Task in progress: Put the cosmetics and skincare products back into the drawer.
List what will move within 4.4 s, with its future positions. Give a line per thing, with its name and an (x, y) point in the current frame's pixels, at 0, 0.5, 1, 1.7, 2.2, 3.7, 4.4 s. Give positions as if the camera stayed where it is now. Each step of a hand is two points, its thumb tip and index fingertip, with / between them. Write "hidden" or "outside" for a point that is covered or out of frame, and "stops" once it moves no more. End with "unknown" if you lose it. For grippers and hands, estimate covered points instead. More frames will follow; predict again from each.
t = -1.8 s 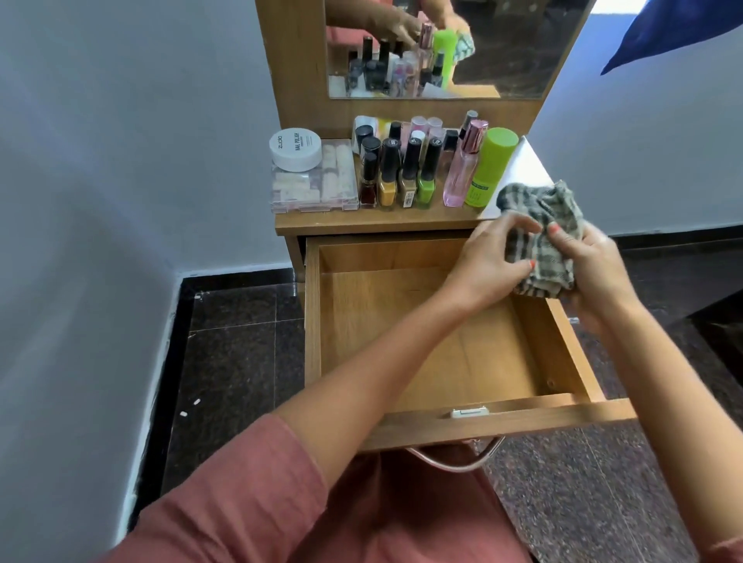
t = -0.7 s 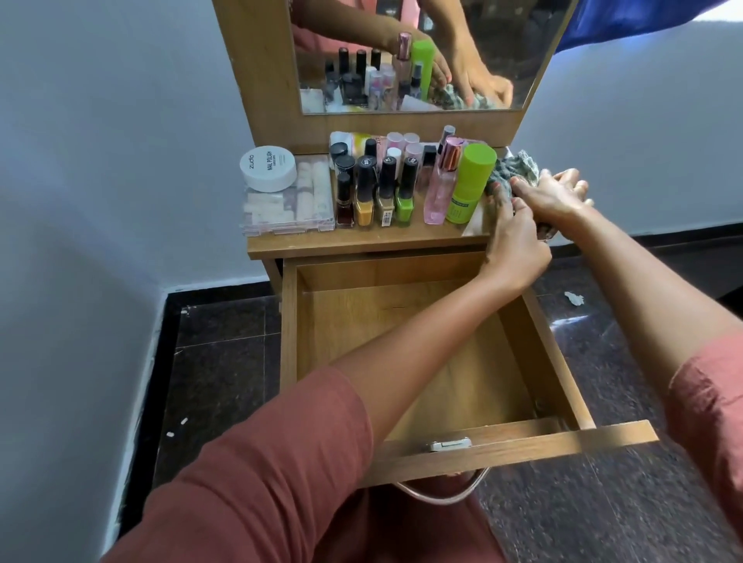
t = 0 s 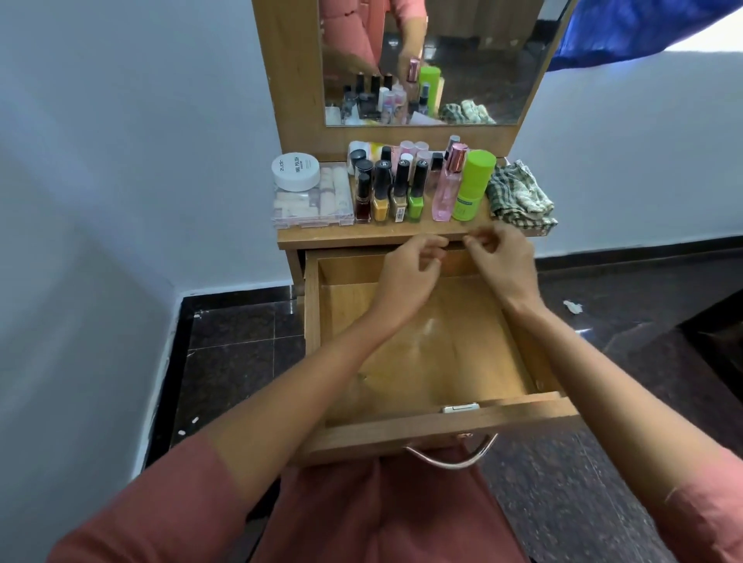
clear plastic box: (315, 200) (315, 200) (303, 200) (297, 220) (304, 256) (382, 332) (392, 329)
round white jar: (295, 171) (295, 171) (296, 171) (281, 190) (280, 223) (367, 300) (360, 300)
left hand: (435, 257)/(446, 238) (269, 208)/(266, 188) (291, 161)/(284, 173) (280, 186)/(272, 195) (276, 220)/(270, 228) (360, 297)/(346, 289) (389, 352)/(395, 311)
right hand: (469, 236)/(467, 232) (324, 235)/(318, 216) (296, 218)/(308, 185) (298, 239)/(301, 207) (333, 233)/(350, 227) (400, 314)/(408, 316) (402, 315)/(407, 311)

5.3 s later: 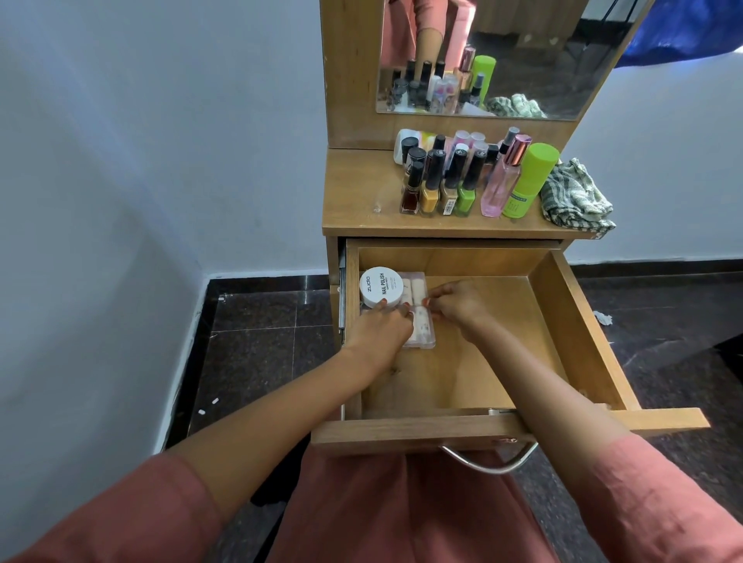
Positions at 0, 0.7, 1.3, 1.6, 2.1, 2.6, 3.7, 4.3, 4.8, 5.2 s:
clear plastic box: (412, 316) (412, 318) (406, 321) (416, 319) (438, 308) stops
pink perfume bottle: (504, 178) (504, 178) (504, 178) (504, 178) (504, 178) hidden (525, 214) (503, 271) (511, 265) (513, 265)
lime green bottle: (529, 180) (529, 180) (529, 180) (529, 180) (529, 180) (529, 180) (551, 234) (540, 279) (537, 268) (535, 266)
left hand: (378, 327)/(404, 301) (389, 306)/(404, 295) (374, 293)/(386, 276) (400, 324)/(405, 294) (429, 282)/(434, 278) (528, 184)/(511, 118) (527, 228)/(523, 203) (502, 274)/(502, 260) (503, 278)/(508, 260) (498, 274)/(495, 261)
right hand: (427, 306)/(425, 303) (419, 295)/(420, 276) (403, 294)/(393, 287) (416, 299)/(418, 277) (463, 254)/(454, 245) (525, 187)/(571, 146) (536, 249)/(548, 212) (535, 290)/(555, 256) (545, 280)/(561, 246) (547, 280)/(560, 259)

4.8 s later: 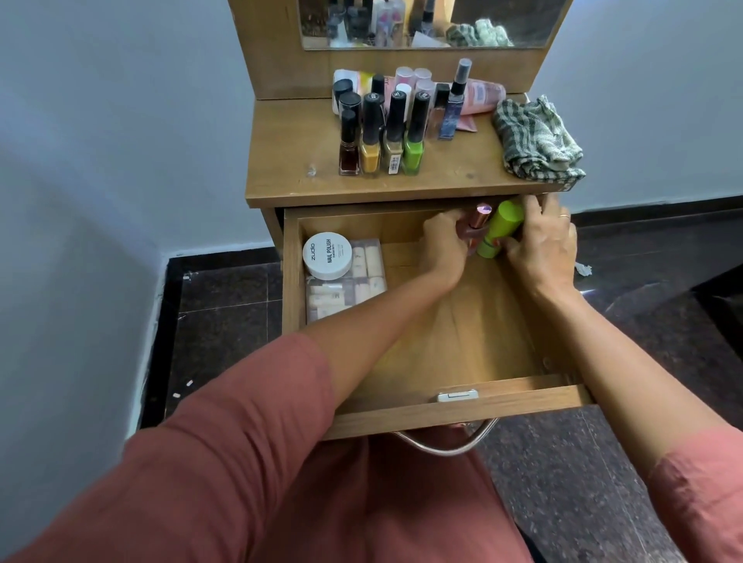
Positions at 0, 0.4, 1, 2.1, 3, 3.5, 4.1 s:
green nail polish: (414, 138) (414, 138) (414, 138) (414, 143) (458, 220) (450, 244) (448, 242)
beige nail polish: (394, 138) (394, 138) (394, 138) (392, 150) (435, 224) (433, 252) (434, 251)
left hand: (463, 241)/(470, 221) (459, 238)/(456, 223) (463, 244)/(461, 242) (392, 96)/(392, 82) (452, 181)/(456, 161) (436, 225)/(439, 223) (437, 219)/(441, 214)
right hand: (510, 240)/(527, 201) (513, 241)/(527, 215) (503, 244)/(526, 209) (417, 118)/(414, 86) (472, 194)/(464, 165) (462, 230)/(459, 210) (466, 222)/(458, 211)

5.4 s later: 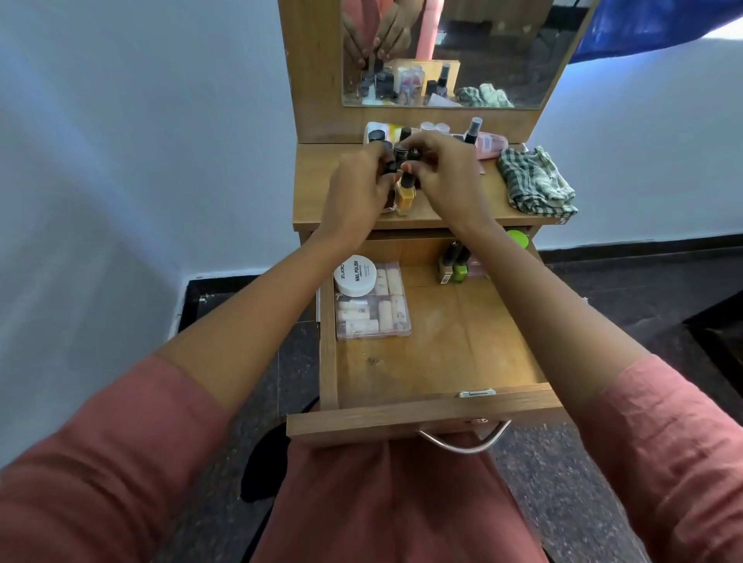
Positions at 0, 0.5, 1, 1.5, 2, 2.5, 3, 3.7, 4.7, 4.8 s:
yellow nail polish: (405, 190) (440, 255) (439, 263) (437, 263) (436, 263) (437, 253) stops
dark red nail polish: (389, 192) (421, 252) (425, 261) stops
pink glitter nail polish: (391, 161) (391, 161) (391, 161) (391, 161) (391, 161) (391, 161) (384, 152) (390, 172) (418, 279) (419, 281)
gold glitter nail polish: hidden (401, 167) (401, 167) (401, 167) (401, 167) (401, 167) (400, 168) (407, 177) (435, 278) (434, 280)
left hand: (392, 172)/(389, 158) (426, 235)/(426, 227) (426, 253)/(424, 247) (421, 259)/(425, 252) (416, 255)/(421, 250) (426, 221)/(432, 219) (375, 151)/(386, 131) (388, 159)/(396, 149) (417, 283)/(416, 243) (416, 286)/(417, 247)
right hand: (411, 164)/(402, 147) (442, 228)/(438, 212) (447, 246)/(442, 232) (444, 248)/(438, 238) (445, 251)/(440, 236) (448, 221)/(439, 217) (414, 160)/(399, 131) (419, 171)/(405, 154) (443, 277)/(432, 257) (443, 279)/(430, 260)

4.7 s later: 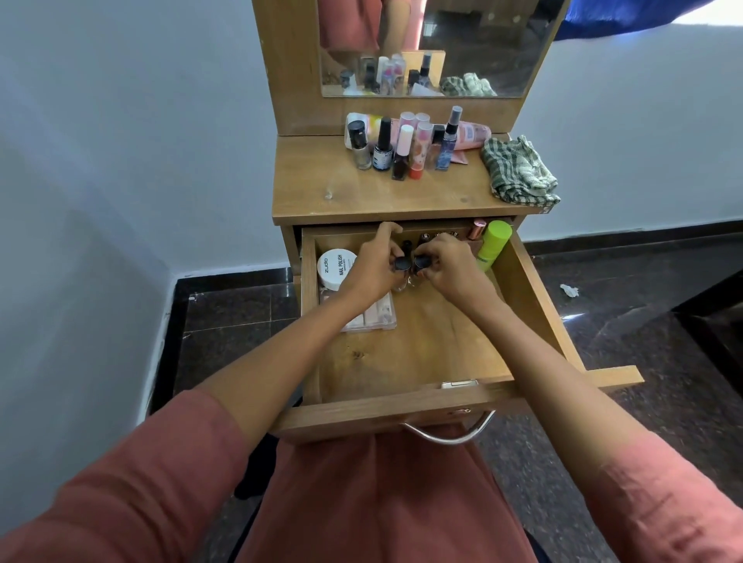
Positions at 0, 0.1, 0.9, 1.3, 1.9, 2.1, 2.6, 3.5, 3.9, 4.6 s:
silver glitter nail polish: (360, 145) (360, 145) (360, 145) (360, 145) (360, 145) (360, 145) (356, 137) (398, 213) (444, 247) (436, 267)
black-capped polish with white label: (383, 147) (383, 147) (383, 147) (383, 147) (383, 147) (383, 147) (371, 139) (418, 222) (463, 251) (448, 272)
left hand: (401, 276)/(399, 236) (400, 279)/(400, 239) (403, 275)/(405, 237) (399, 270)/(405, 232) (364, 153)/(373, 134) (351, 131)/(355, 106) (358, 136)/(363, 125) (408, 200)/(404, 189) (447, 239)/(449, 227) (433, 261)/(433, 255)
right hand: (427, 269)/(416, 249) (427, 271)/(415, 253) (427, 271)/(415, 246) (430, 266)/(419, 248) (406, 151)/(394, 141) (391, 117)/(379, 94) (395, 121)/(375, 116) (430, 194)/(412, 182) (474, 234)/(458, 222) (461, 263)/(445, 253)

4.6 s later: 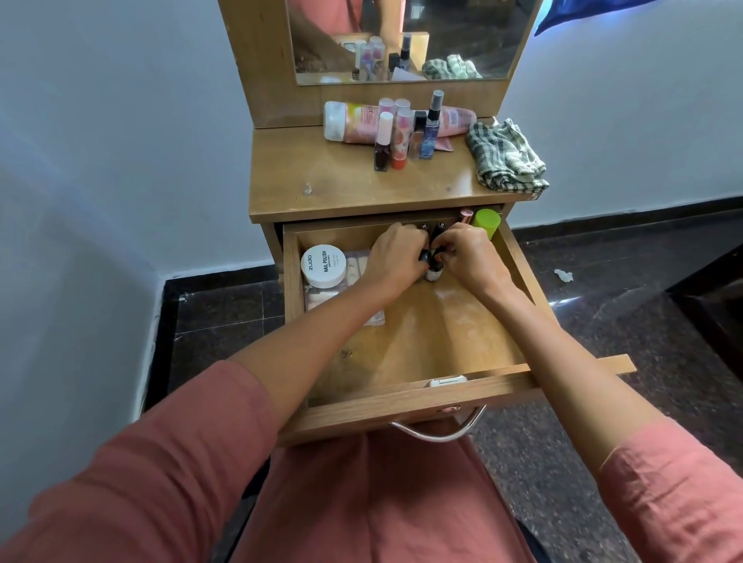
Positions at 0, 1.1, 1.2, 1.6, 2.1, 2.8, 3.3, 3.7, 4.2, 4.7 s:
dark nail polish with white cap: (383, 143) (383, 143) (381, 122) (392, 128) (406, 164) (463, 245) (456, 260) stops
pink lip balm with red base: (401, 139) (401, 139) (401, 139) (406, 142) (422, 160) (477, 243) (468, 257) stops
left hand: (420, 253)/(421, 247) (378, 127)/(388, 97) (376, 121)/(387, 89) (392, 129)/(395, 116) (412, 141)/(415, 128) (465, 231)/(469, 226) (457, 248)/(461, 241) (459, 243)/(462, 230) (448, 187)/(452, 183) (381, 103)/(392, 86)
right hand: (450, 253)/(434, 244) (425, 131)/(416, 109) (416, 121)/(406, 92) (416, 126)/(407, 112) (433, 141)/(423, 130) (489, 239)/(481, 229) (477, 254)/(469, 246) (476, 254)/(468, 239) (477, 200)/(464, 195) (406, 107)/(389, 91)

